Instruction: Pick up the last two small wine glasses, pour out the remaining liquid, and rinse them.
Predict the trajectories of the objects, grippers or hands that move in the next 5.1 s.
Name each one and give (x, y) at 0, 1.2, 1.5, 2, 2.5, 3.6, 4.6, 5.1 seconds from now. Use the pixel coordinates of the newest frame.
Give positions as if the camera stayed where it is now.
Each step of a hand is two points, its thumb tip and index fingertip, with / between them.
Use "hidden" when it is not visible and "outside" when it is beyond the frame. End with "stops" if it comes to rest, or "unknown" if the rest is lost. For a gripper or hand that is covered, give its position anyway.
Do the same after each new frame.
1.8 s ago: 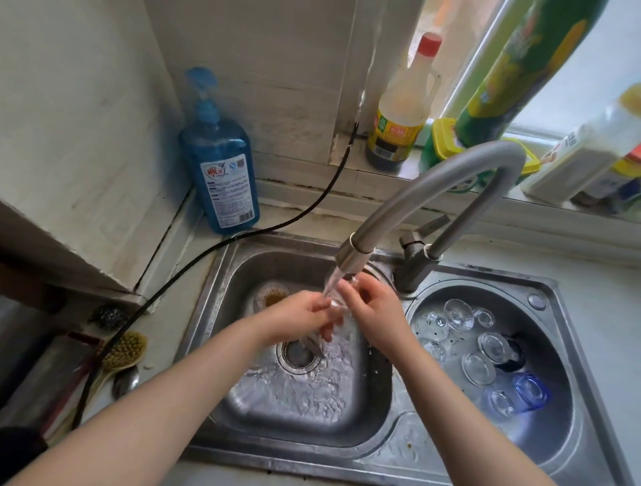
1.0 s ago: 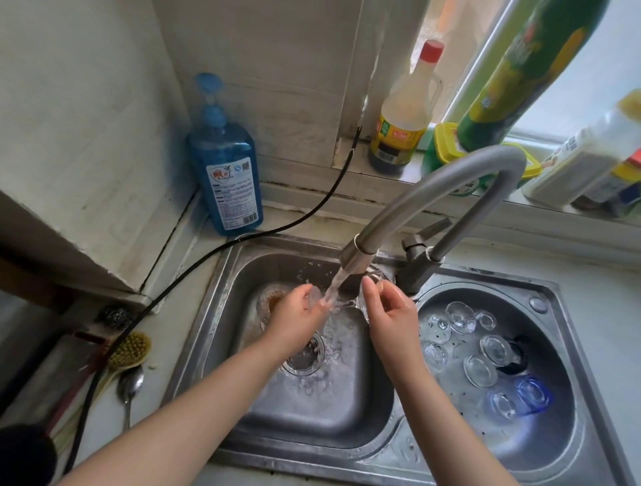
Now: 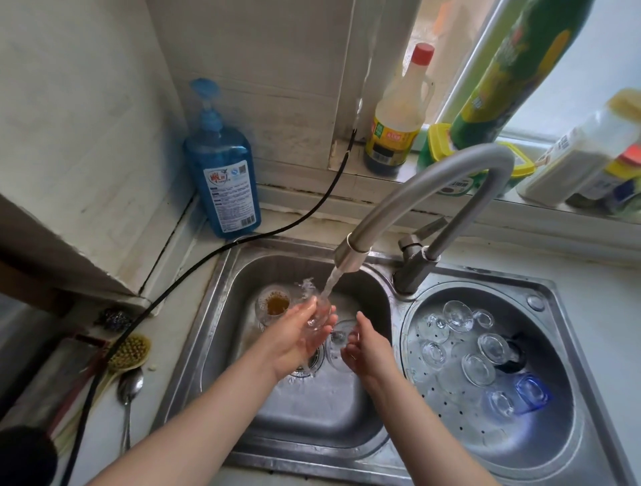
small clear wine glass: (324, 321) (350, 361) (474, 401) (501, 408) (445, 392) (449, 387) stops
clear long-stemmed wine glass: (274, 306) (274, 306) (274, 306) (274, 306) (274, 306) (274, 306) (301, 321) (324, 338)
left hand: (320, 299)/(331, 302) (347, 336)/(356, 343) (401, 363)/(405, 374) (427, 437)/(407, 361) (425, 432)/(406, 355) (399, 420)/(385, 371) (309, 338)/(299, 299) (333, 324)/(318, 305)
right hand: (354, 314)/(348, 329) (339, 368)/(344, 353) (448, 395)/(461, 379) (480, 418)/(490, 396) (435, 401)/(438, 401) (460, 415)/(465, 411) (315, 320)/(308, 312) (333, 325)/(330, 299)

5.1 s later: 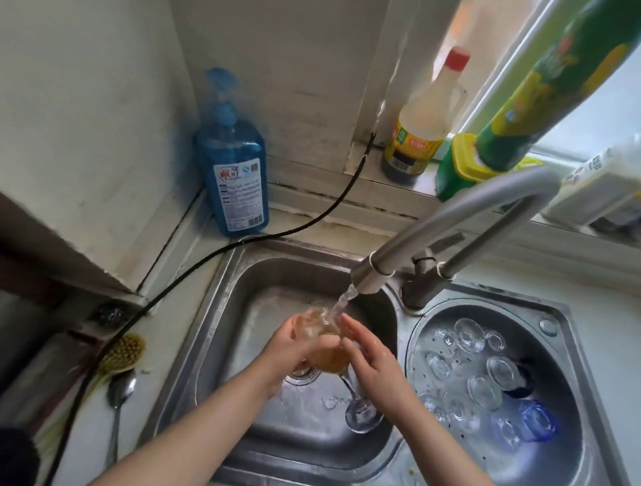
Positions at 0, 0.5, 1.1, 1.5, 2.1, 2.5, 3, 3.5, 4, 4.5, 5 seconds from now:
clear long-stemmed wine glass: (329, 353) (342, 358) (340, 352) (329, 337) (328, 332) (326, 336) (321, 332) (317, 331) (311, 350) (312, 340) (310, 345)
left hand: (342, 342)/(325, 316) (335, 335)/(347, 349) (337, 350)/(325, 325) (354, 370)/(331, 309) (347, 367)/(329, 304) (337, 369)/(325, 300) (323, 360)/(317, 300) (321, 362)/(311, 301) (331, 374)/(323, 318) (337, 371)/(306, 325) (319, 401)/(314, 327)
right hand: (340, 341)/(339, 313) (345, 382)/(360, 324) (331, 391)/(343, 342) (318, 379)/(326, 335) (344, 354)/(343, 330) (349, 351)/(331, 341) (347, 353)/(319, 350) (334, 362)/(323, 349) (331, 338)/(332, 348) (326, 335)/(325, 333) (327, 397)/(302, 372)

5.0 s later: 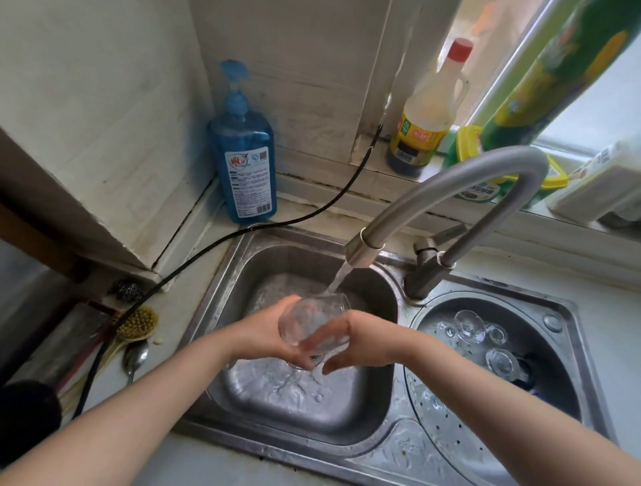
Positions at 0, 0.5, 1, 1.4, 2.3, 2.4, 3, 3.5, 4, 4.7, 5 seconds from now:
clear long-stemmed wine glass: (309, 324) (297, 321) (295, 324) (297, 321) (297, 314) (301, 304) (313, 313) (307, 313) (309, 311) (308, 310) (309, 328)
left hand: (314, 372)/(314, 308) (303, 363)/(302, 299) (301, 364)/(302, 308) (318, 351)/(312, 323) (323, 345)/(300, 298) (324, 337)/(299, 281) (332, 349)/(320, 285) (320, 345)/(305, 284) (323, 344)/(308, 287) (326, 350)/(306, 297) (341, 331)/(319, 306)
right hand: (322, 370)/(300, 346) (318, 353)/(291, 334) (330, 340)/(319, 326) (316, 310)/(329, 327) (307, 320)/(308, 310) (317, 327)/(310, 316) (357, 326)/(340, 328) (346, 330)/(316, 325) (344, 329)/(320, 327) (327, 327)/(330, 318) (315, 290)/(316, 297)

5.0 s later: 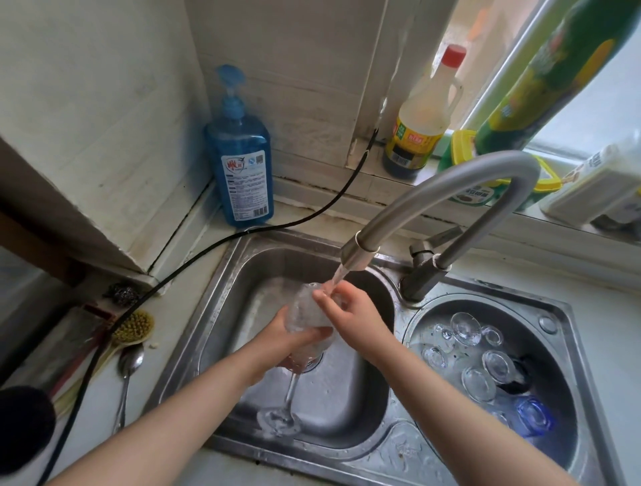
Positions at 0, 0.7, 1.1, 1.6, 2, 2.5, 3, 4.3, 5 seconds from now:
clear long-stemmed wine glass: (306, 331) (316, 334) (319, 325) (316, 323) (322, 312) (329, 318) (325, 315) (327, 316) (324, 311)
left hand: (337, 334)/(315, 309) (305, 285)/(345, 315) (310, 275)/(349, 301) (300, 278)/(345, 303) (299, 278)/(334, 303) (329, 267)/(341, 282) (320, 270)/(334, 284) (312, 293)/(315, 319) (324, 285)/(342, 297)
right hand: (311, 293)/(313, 300) (305, 289)/(300, 284) (311, 282)/(307, 275) (325, 276)/(314, 270) (324, 323)/(322, 326) (346, 316)/(321, 348) (341, 314)/(312, 343) (337, 327)/(326, 350) (333, 316)/(319, 345)

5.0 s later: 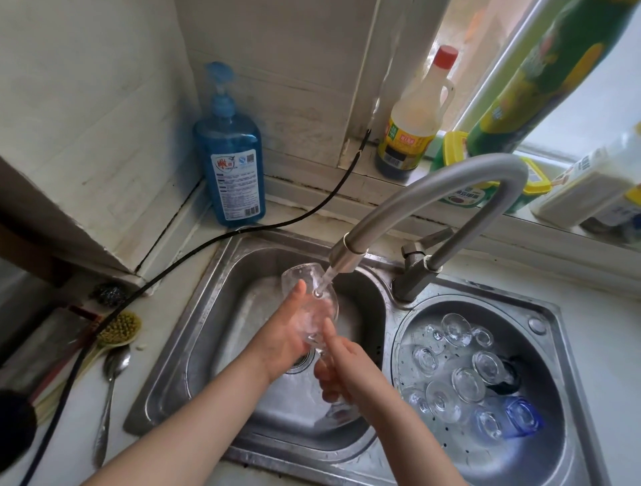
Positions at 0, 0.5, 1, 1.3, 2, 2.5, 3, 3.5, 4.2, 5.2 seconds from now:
clear long-stemmed wine glass: (314, 313) (316, 310) (313, 327) (281, 315) (302, 282) (300, 271) (287, 272) (304, 313) (307, 323) (309, 320)
left hand: (313, 286)/(333, 299) (303, 295)/(295, 299) (291, 294)/(308, 313) (262, 289)/(267, 301) (317, 268)/(312, 273) (324, 262)/(296, 253) (306, 244)/(293, 261) (301, 290)/(326, 302) (302, 288)/(299, 306) (297, 292)/(308, 302)
right hand: (323, 317)/(308, 347) (310, 330)/(322, 332) (344, 363)/(349, 338) (314, 312)/(311, 301) (307, 278)/(299, 319) (292, 302)/(289, 297) (304, 340)/(303, 332) (303, 316)/(296, 301) (315, 290)/(298, 313) (317, 291)/(302, 311)

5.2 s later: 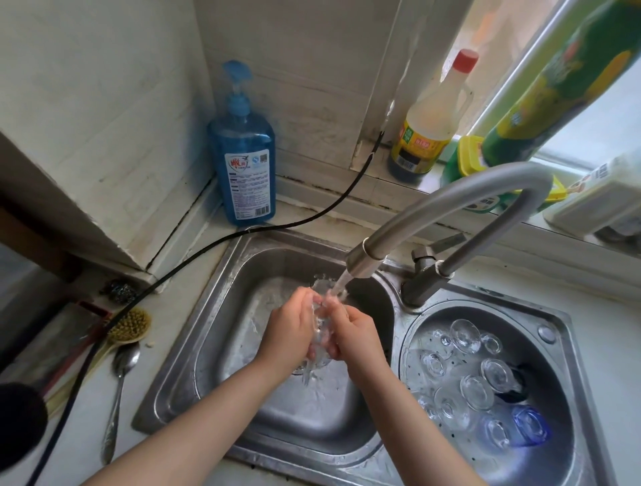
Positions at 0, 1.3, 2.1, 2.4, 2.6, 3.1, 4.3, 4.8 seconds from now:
clear long-stemmed wine glass: (320, 323) (313, 282) (306, 284) (309, 293) (316, 297) (320, 305) (321, 284) (363, 297)
left hand: (309, 295)/(319, 305) (333, 295)/(342, 305) (306, 266)/(322, 277) (321, 264)/(314, 268) (333, 268)/(319, 269) (329, 271)/(322, 277) (335, 294)/(301, 250) (366, 294)/(365, 298)
right hand: (329, 294)/(314, 314) (334, 317)/(331, 324) (344, 357)/(362, 354) (332, 356)/(334, 354) (325, 262)/(310, 284) (327, 261)/(316, 284) (333, 308)/(333, 317) (359, 329)/(383, 316)

